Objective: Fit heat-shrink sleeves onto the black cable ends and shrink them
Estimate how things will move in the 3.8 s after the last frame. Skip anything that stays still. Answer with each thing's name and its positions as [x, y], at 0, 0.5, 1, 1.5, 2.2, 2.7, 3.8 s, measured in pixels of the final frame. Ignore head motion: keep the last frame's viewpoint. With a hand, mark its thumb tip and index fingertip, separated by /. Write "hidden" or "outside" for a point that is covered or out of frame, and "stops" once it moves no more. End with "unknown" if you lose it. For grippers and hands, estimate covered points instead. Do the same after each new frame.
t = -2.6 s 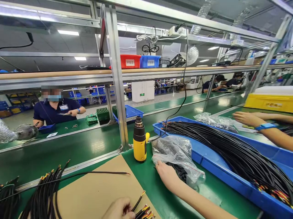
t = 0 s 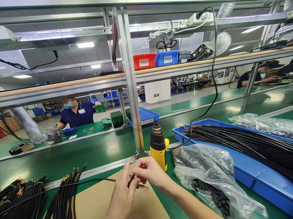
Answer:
black cable with stripped ends: [130, 183] [127, 185] [125, 176] [126, 173] [128, 176] [128, 178] [122, 153]
short black heat-shrink sleeve: [133, 176] [132, 178] [132, 172] [133, 169] [134, 171] [134, 173] [140, 147]
left hand: [137, 176]/[133, 161] [137, 182]/[134, 166] [132, 173]/[132, 180] [131, 171]/[131, 172] [132, 172]/[132, 165] [131, 173]/[134, 167] [120, 160]/[117, 160]
right hand: [131, 170]/[137, 173] [132, 172]/[136, 174] [132, 170]/[134, 170] [132, 173]/[132, 170] [133, 177]/[131, 173] [133, 179]/[131, 175] [140, 163]/[136, 140]

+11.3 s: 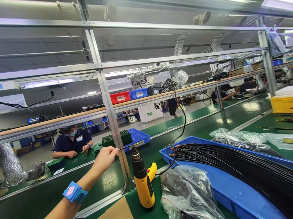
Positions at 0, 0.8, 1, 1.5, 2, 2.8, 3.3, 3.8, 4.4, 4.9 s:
black cable with stripped ends: [121, 149] [81, 182] outside outside stops
black cable with stripped ends: hidden hidden hidden hidden outside [109, 205] [108, 208] [107, 211] [107, 214] [105, 216]
short black heat-shrink sleeve: [131, 144] [125, 199] [124, 213] outside stops
short black heat-shrink sleeve: hidden hidden hidden hidden hidden [115, 194] [114, 196] [115, 198] [118, 199] [112, 208]
left hand: [120, 149]/[118, 157] [86, 176]/[86, 176] [112, 218]/outside outside outside [112, 198]/[119, 204] [111, 200]/[115, 212] [112, 202]/[116, 215] [112, 204]/[115, 218] [113, 206]/[115, 192]

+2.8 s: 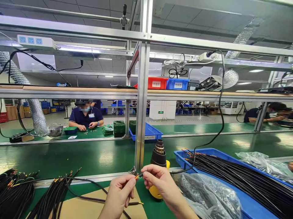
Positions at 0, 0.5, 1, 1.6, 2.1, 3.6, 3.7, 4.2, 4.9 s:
black cable with stripped ends: [131, 182] [129, 184] [129, 186] [128, 188] [127, 190] [127, 185] [127, 185] [128, 189] [126, 196]
short black heat-shrink sleeve: [141, 175] [139, 176] [140, 178] [142, 180] [136, 186] [133, 182] [133, 182] [134, 187] [133, 195]
left hand: [137, 177]/[140, 184] [135, 178]/[136, 190] [135, 180]/[138, 193] [135, 183]/[137, 195] [135, 184]/[136, 172] [134, 183]/[133, 195] [134, 184]/[132, 196] [134, 184]/[131, 199] [132, 190]/[129, 202]
right hand: [143, 171]/[141, 172] [142, 172]/[140, 173] [142, 173]/[142, 178] [142, 172]/[144, 181] [136, 180]/[139, 184] [133, 185]/[133, 183] [132, 185]/[132, 185] [134, 189]/[131, 187] [135, 196]/[132, 194]

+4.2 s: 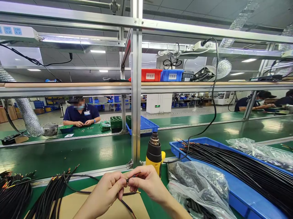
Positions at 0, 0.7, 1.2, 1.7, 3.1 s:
black cable with stripped ends: [124, 182] [121, 189] [117, 165] [128, 143] [134, 159]
short black heat-shrink sleeve: [129, 180] [128, 188] [136, 161] [144, 141] [145, 157]
left hand: [129, 177]/[127, 191] [126, 183]/[124, 195] [116, 166]/[114, 169] [126, 143]/[124, 147] [133, 158]/[129, 164]
right hand: [128, 182]/[126, 180] [130, 188]/[127, 187] [128, 177]/[127, 160] unknown

